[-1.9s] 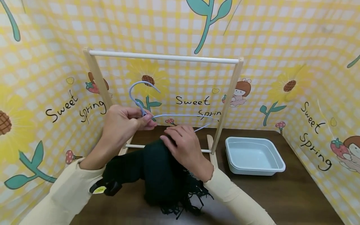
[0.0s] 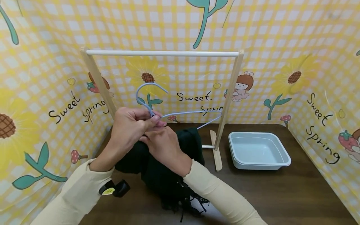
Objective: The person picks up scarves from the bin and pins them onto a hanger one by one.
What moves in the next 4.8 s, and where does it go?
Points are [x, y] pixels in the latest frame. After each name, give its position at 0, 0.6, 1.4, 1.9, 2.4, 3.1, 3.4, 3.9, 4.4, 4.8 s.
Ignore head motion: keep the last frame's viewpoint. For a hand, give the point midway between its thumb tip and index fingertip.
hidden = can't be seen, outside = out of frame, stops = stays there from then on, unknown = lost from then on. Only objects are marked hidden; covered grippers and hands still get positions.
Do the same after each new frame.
light blue wire hanger: [156, 117] [156, 117] [154, 118] [154, 122] [158, 120] [163, 123] [162, 122] [150, 112] [145, 100] [138, 95]
dark green fringed scarf: [162, 169] [163, 170] [161, 172] [159, 172] [162, 169] [162, 171] [161, 173] [159, 168] [154, 162] [146, 160]
left hand: [155, 118] [154, 117] [153, 118] [152, 121] [158, 121] [162, 124] [160, 122] [151, 112] [146, 100] [139, 95]
right hand: [137, 136] [150, 150] [152, 147] [153, 149] [159, 134] [157, 128] [141, 142] [175, 135] [170, 141] [161, 147]

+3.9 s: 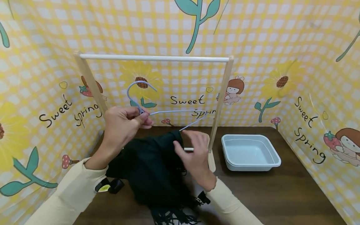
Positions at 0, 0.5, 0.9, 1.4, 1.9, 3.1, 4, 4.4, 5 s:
light blue wire hanger: [144, 115] [139, 103] [132, 98] [132, 103] [133, 110] [136, 102] [142, 109] [147, 113] [157, 119]
dark green fringed scarf: [153, 170] [148, 165] [140, 163] [139, 167] [145, 165] [147, 164] [150, 171] [150, 173] [151, 175]
left hand: [145, 115] [139, 103] [133, 98] [132, 105] [134, 110] [137, 101] [143, 109] [147, 113] [158, 120]
right hand: [169, 138] [163, 144] [155, 150] [150, 151] [151, 137] [133, 142] [127, 141] [132, 137] [137, 133]

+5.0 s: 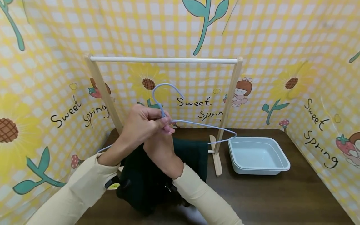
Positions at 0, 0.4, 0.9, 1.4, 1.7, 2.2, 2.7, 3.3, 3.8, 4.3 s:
light blue wire hanger: [165, 121] [160, 118] [160, 119] [161, 120] [159, 118] [150, 108] [144, 106] [137, 103] [137, 100] [140, 93]
dark green fringed scarf: [159, 176] [158, 179] [156, 179] [164, 168] [163, 165] [154, 165] [147, 162] [151, 160] stops
left hand: [166, 122] [162, 119] [161, 120] [161, 120] [159, 117] [153, 107] [145, 106] [138, 104] [137, 100] [141, 92]
right hand: [145, 134] [130, 153] [132, 148] [115, 166] [122, 183] [180, 140] [174, 139] [189, 131] [194, 130] [131, 135]

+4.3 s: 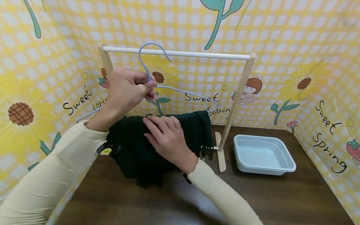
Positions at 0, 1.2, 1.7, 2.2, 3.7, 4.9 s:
light blue wire hanger: [151, 86] [164, 103] [165, 109] [163, 106] [171, 115] [145, 101]
dark green fringed scarf: [156, 151] [161, 157] hidden hidden [167, 158] [149, 157]
left hand: [152, 85] [165, 103] [166, 109] [164, 108] [171, 114] [146, 101]

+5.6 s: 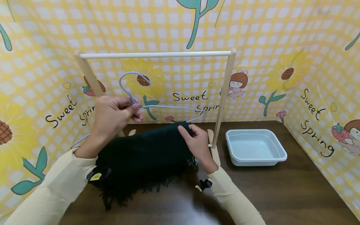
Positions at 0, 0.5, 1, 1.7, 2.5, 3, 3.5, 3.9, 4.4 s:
light blue wire hanger: [135, 107] [129, 109] [128, 95] [129, 95] [121, 101] [115, 100] [115, 102] [118, 104] [119, 108]
dark green fringed scarf: [145, 159] [146, 160] [145, 152] [146, 155] [139, 154] [133, 152] [132, 153] [134, 156] [133, 157]
left hand: [136, 108] [130, 110] [130, 96] [130, 95] [124, 101] [117, 99] [116, 102] [119, 105] [120, 107]
right hand: [175, 130] [187, 124] [170, 124] [124, 135] [184, 160] [191, 158] [187, 164] [187, 167] [194, 166]

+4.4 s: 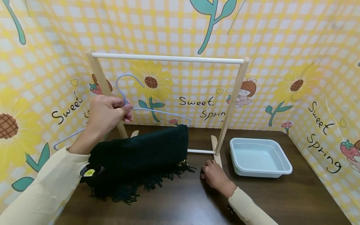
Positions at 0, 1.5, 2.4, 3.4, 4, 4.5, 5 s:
light blue wire hanger: [127, 109] [136, 109] [137, 108] [139, 109] [142, 110] [145, 111] [140, 106]
dark green fringed scarf: [139, 160] [145, 160] [147, 160] [147, 162] [150, 163] [150, 164] [151, 161]
teal clothespin: hidden [204, 152] [197, 138] [187, 133] [190, 131] [190, 131] [188, 125]
left hand: [128, 108] [137, 108] [137, 108] [139, 108] [143, 110] [144, 111] [141, 105]
right hand: [197, 172] [195, 150] [187, 136] [180, 130] [182, 125] [183, 123] [188, 129]

